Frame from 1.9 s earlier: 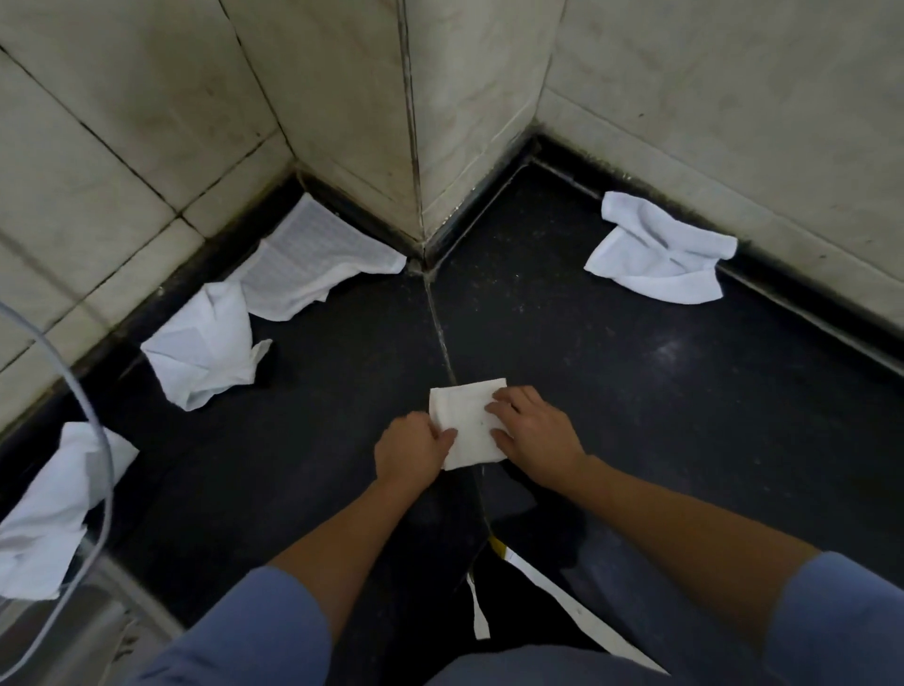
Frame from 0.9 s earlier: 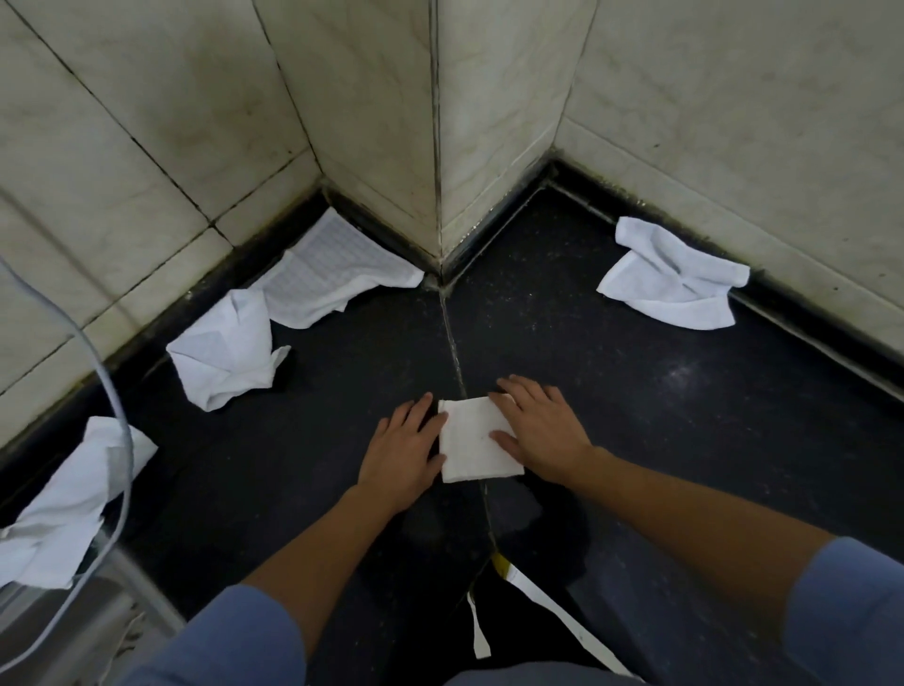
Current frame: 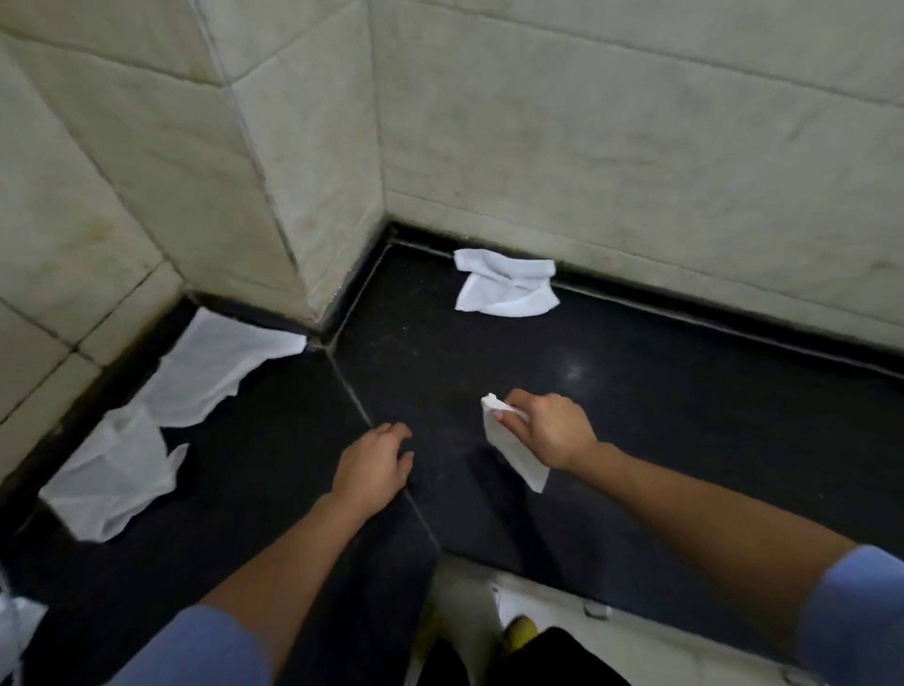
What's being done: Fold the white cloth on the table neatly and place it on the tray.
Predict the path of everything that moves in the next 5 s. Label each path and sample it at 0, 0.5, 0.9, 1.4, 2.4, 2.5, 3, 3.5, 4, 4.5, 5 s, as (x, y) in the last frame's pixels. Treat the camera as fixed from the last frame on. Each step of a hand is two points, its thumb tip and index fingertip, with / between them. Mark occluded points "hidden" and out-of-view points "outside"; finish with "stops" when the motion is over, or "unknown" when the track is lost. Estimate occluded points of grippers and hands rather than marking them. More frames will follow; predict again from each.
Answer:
white cloth: (514, 441) outside outside outside outside outside outside outside outside outside hidden
left hand: (411, 449)/(410, 432) (757, 539)/(753, 521) outside outside outside outside outside outside outside outside outside
right hand: (497, 409)/(511, 414) outside outside outside outside outside outside outside outside outside outside

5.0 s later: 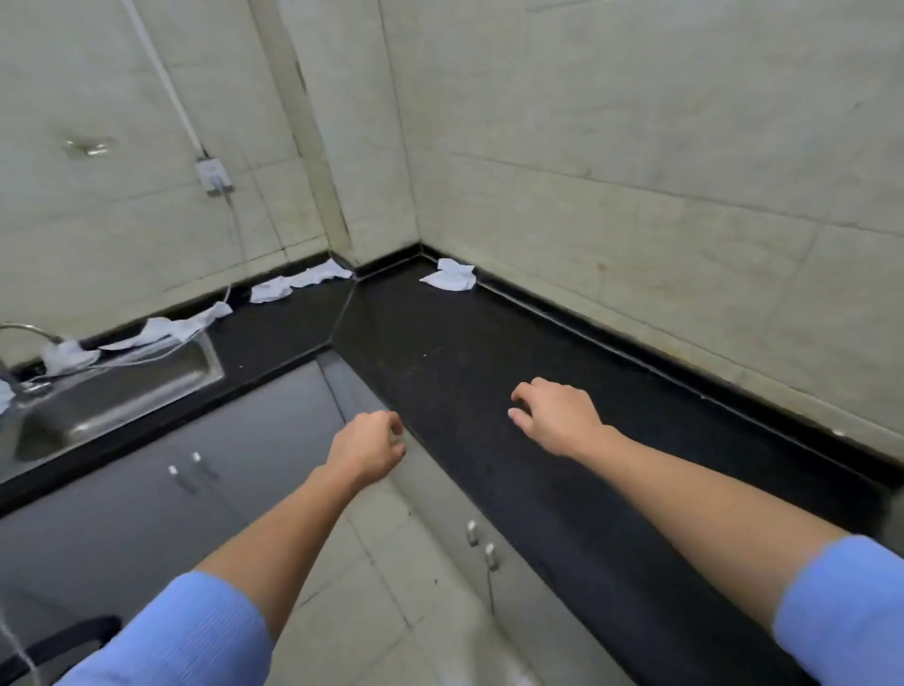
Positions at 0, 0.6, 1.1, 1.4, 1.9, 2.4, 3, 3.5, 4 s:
white cloth: (451, 276) (451, 276) (451, 276) (451, 276) (451, 276) (447, 276) (341, 306) (340, 318) (348, 310)
left hand: (398, 438)/(400, 430) (296, 363)/(297, 359) (272, 321)/(274, 321) (288, 292)/(292, 294) (338, 287)/(341, 289) (334, 296)/(338, 298) (304, 301)/(307, 303) (314, 312)/(311, 311) (329, 308)/(322, 311)
right hand: (510, 405)/(513, 397) (381, 343)/(388, 338) (350, 309)/(356, 305) (362, 295)/(371, 294) (415, 282)/(424, 282) (430, 282)/(434, 286) (335, 317)/(338, 320) (356, 299)/(364, 303) (379, 295)/(385, 295)

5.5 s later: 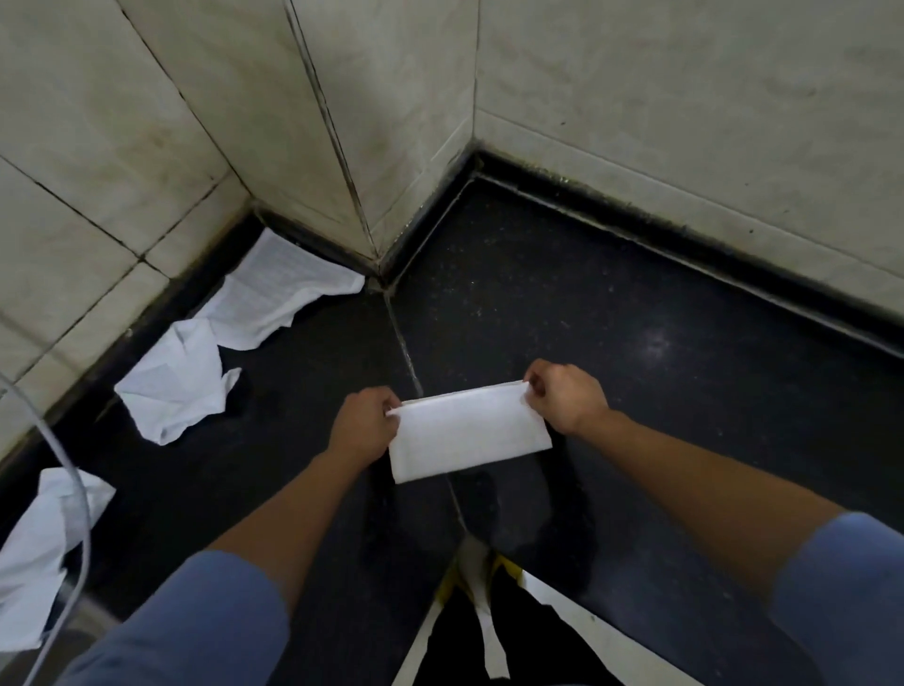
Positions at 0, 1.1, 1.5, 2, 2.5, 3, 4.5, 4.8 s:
white cloth: (469, 431) (465, 427) (487, 425) (446, 430) (442, 433) (448, 431) outside outside
left hand: (390, 419)/(398, 414) (399, 479)/(403, 467) (371, 474)/(377, 464) (335, 484)/(343, 474) (420, 441)/(425, 410) (419, 470)/(409, 433) outside/(890, 668) outside
right hand: (530, 387)/(527, 379) (525, 410)/(543, 398) (533, 408)/(541, 403) (418, 429)/(428, 413) (471, 436)/(462, 404) (449, 409)/(447, 376) outside outside

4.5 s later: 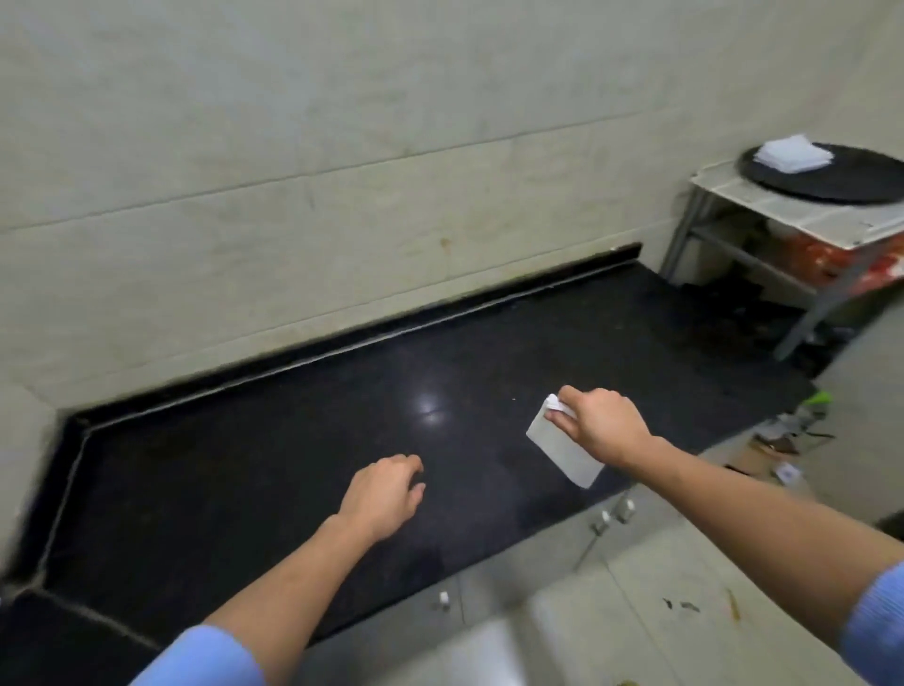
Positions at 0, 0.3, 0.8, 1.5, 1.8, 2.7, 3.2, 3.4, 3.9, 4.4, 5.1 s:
white cloth: (565, 443) (786, 423) outside outside outside (791, 156) (774, 167) (774, 167) (774, 167) hidden hidden
left hand: (424, 478)/(422, 463) (641, 416)/(633, 408) (830, 342)/(821, 338) outside outside (799, 156)/(777, 146) (788, 151)/(776, 145) (793, 152)/(783, 146) (803, 303)/(783, 302) (837, 635)/(791, 637) outside
right hand: (548, 409)/(568, 407) (782, 387)/(798, 389) outside outside outside (808, 129)/(807, 133) (823, 121)/(819, 115) (823, 118)/(810, 118) (792, 228)/(770, 230) (742, 448)/(707, 444) (355, 605)/(330, 594)

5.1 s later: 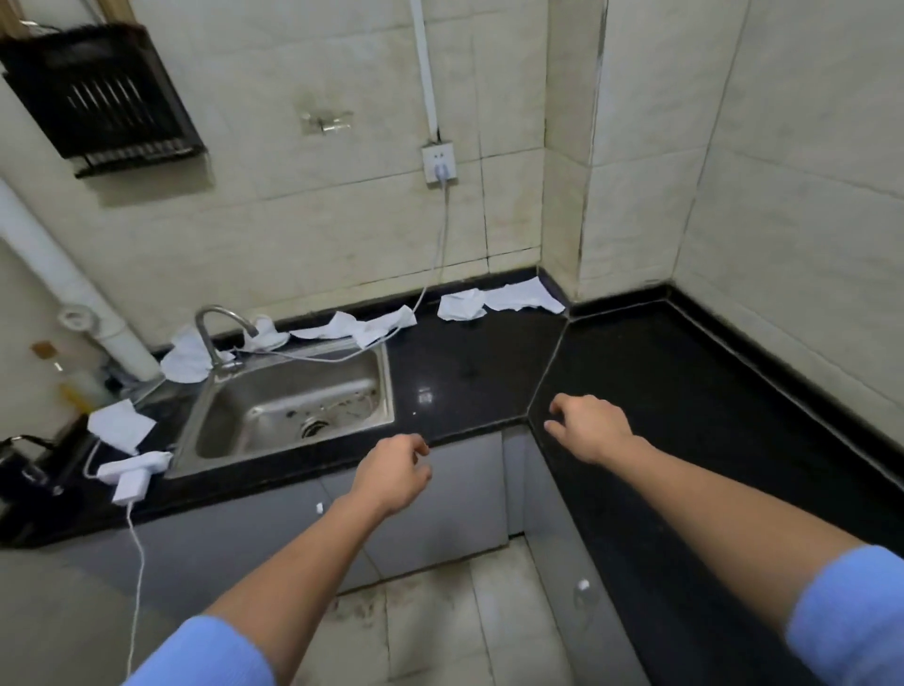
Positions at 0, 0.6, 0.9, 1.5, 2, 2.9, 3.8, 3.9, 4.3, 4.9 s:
white cloth: (462, 306) (462, 306) (462, 306) (459, 308) (455, 339) (465, 357) (459, 350) (463, 349) (463, 366) (456, 363)
left hand: (426, 463)/(427, 449) (400, 348)/(402, 347) (416, 337)/(419, 337) (392, 345)/(393, 347) (420, 349)/(421, 351) (431, 349)/(425, 358) (432, 366)/(432, 368) (431, 365)/(428, 364) (415, 399)/(420, 391) (424, 379)/(418, 385)
right hand: (548, 419)/(555, 410) (485, 330)/(493, 326) (487, 324)/(495, 324) (466, 316)/(468, 317) (467, 346)/(469, 349) (487, 372)/(494, 378) (482, 328)/(482, 332) (484, 325)/(486, 330) (493, 372)/(502, 356) (488, 385)/(491, 390)

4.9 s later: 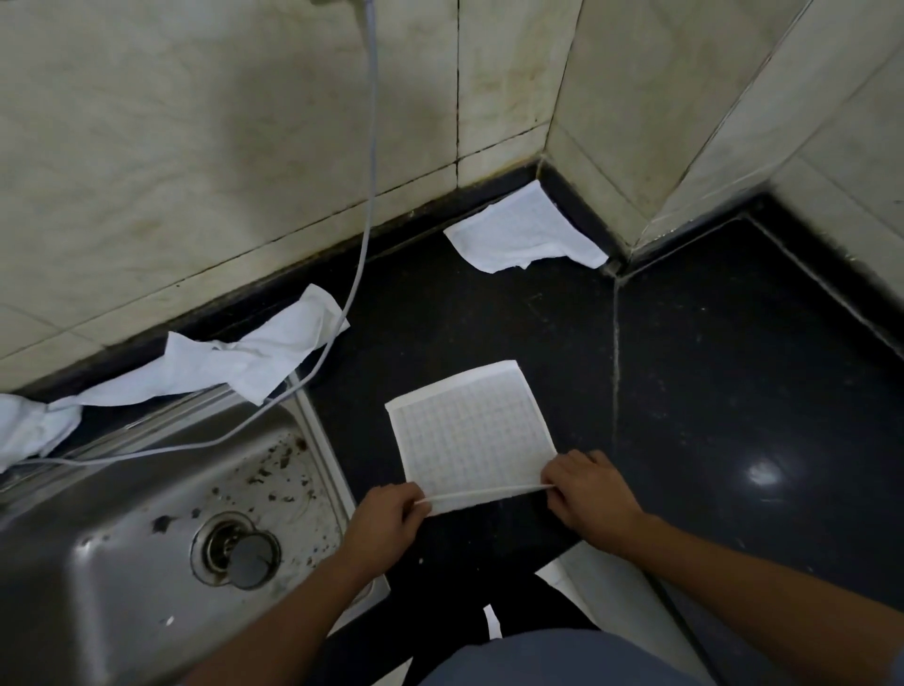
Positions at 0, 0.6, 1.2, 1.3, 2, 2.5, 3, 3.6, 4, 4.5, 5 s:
white cloth: (470, 437) (464, 416) (463, 414) (469, 417) (486, 413) (447, 425) (445, 428) (450, 428) (457, 435) (602, 538) outside
left hand: (428, 502)/(420, 517) (393, 399)/(387, 408) (417, 476)/(412, 476) (413, 478)/(408, 478) (394, 491)/(390, 461) (352, 508)/(348, 489) (432, 452)/(422, 407) (398, 510)/(380, 461) (351, 521)/(342, 489) (426, 506)/(431, 478) outside
right hand: (554, 495)/(556, 497) (512, 363)/(515, 363) (523, 439)/(529, 435) (549, 440)/(554, 440) (525, 388)/(533, 387) (419, 429)/(426, 431) (465, 451)/(456, 404) (439, 401)/(432, 381) (440, 423)/(446, 414) (597, 501)/(620, 502) outside

